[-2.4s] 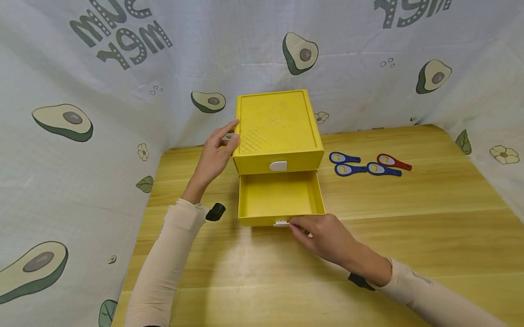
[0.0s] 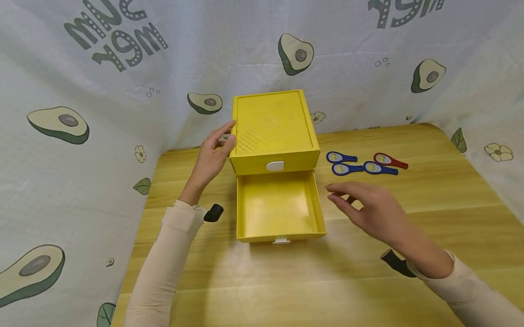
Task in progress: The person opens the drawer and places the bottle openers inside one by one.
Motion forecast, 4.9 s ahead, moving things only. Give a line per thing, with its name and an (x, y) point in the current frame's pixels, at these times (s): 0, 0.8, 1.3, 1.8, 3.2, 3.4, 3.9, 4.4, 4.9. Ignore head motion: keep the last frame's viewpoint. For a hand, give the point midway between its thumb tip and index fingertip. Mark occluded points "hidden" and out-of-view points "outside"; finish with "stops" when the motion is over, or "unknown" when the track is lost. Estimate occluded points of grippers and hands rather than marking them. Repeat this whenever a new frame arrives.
blue bottle opener: (379, 169) (379, 169) (379, 169) (375, 167) (374, 168) (370, 166) (364, 162) (353, 162) (337, 175)
right hand: (339, 197) (374, 166) (380, 161) (379, 168) (380, 172) (377, 170) (370, 166) (358, 166) (342, 178)

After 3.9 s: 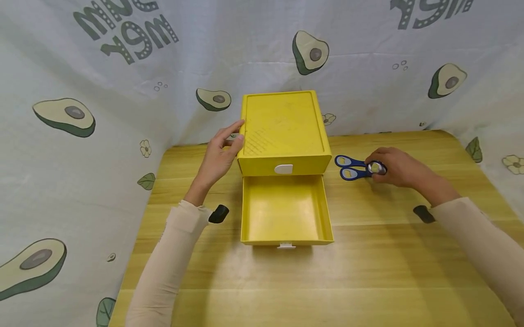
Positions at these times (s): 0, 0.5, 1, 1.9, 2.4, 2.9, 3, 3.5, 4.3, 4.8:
blue bottle opener: (378, 168) (368, 169) (352, 182) (309, 202) (277, 212) (263, 217) (263, 217) (268, 215) stops
right hand: (381, 171) (370, 172) (354, 185) (311, 206) (282, 215) (268, 215) (269, 215) (291, 216) (326, 203) (348, 188)

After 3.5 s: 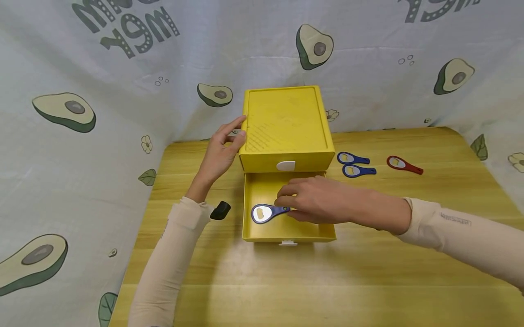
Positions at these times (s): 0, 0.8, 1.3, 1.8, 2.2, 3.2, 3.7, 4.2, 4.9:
right hand: (294, 213) (329, 201) (351, 186) (359, 173) (364, 169) (359, 174) stops

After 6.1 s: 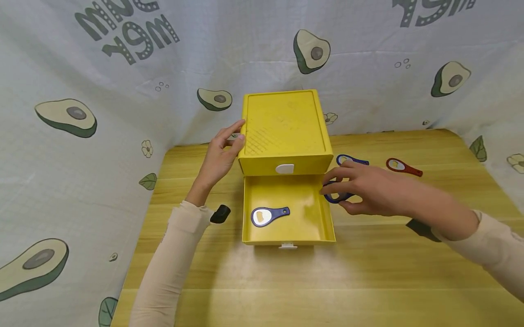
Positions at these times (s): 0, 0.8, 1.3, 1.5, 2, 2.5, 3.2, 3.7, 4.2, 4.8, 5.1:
yellow middle drawer: (287, 211) (287, 211) (287, 211) (287, 211) (287, 211) (287, 211) (287, 211) (288, 211) (287, 209) (286, 197) (286, 191)
blue bottle opener: (338, 192) (297, 198) (296, 197) (296, 196) (297, 197) (297, 197) (297, 197) (297, 197) (297, 197) (297, 197) hidden
right hand: (342, 202) (301, 209) (299, 207) (299, 204) (307, 210) (323, 238) (311, 261) (307, 255) (306, 247) (304, 217) (303, 205)

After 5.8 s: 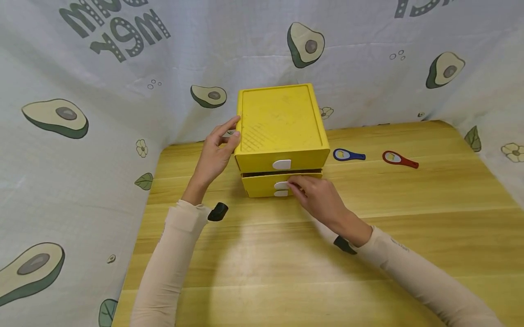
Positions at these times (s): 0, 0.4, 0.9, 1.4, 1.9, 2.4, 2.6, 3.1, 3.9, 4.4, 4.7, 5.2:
yellow bottom drawer: (280, 193) (280, 193) (280, 193) (280, 193) (280, 193) (279, 191) (280, 192) (280, 191) (281, 201) (283, 206) (284, 212) (283, 217)
right hand: (298, 186) (297, 181) (298, 182) (303, 191) (297, 194) (295, 195) (296, 196) (295, 196) (297, 215) (303, 229) (311, 240) (313, 253)

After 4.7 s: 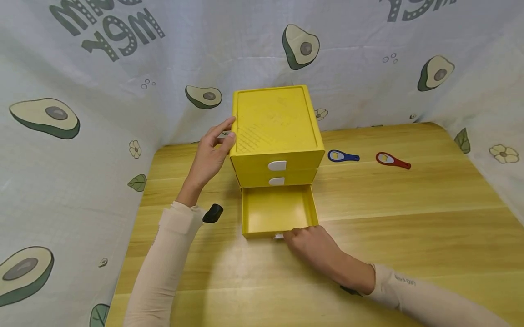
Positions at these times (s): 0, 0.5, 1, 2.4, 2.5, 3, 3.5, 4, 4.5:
red bottle opener: (391, 161) (391, 161) (391, 161) (391, 161) (391, 161) (391, 161) (386, 157) (385, 159) (373, 157)
right hand: (306, 240) (308, 253) (305, 257) (367, 172) (370, 167) (387, 158) (389, 160) (389, 163) (375, 162)

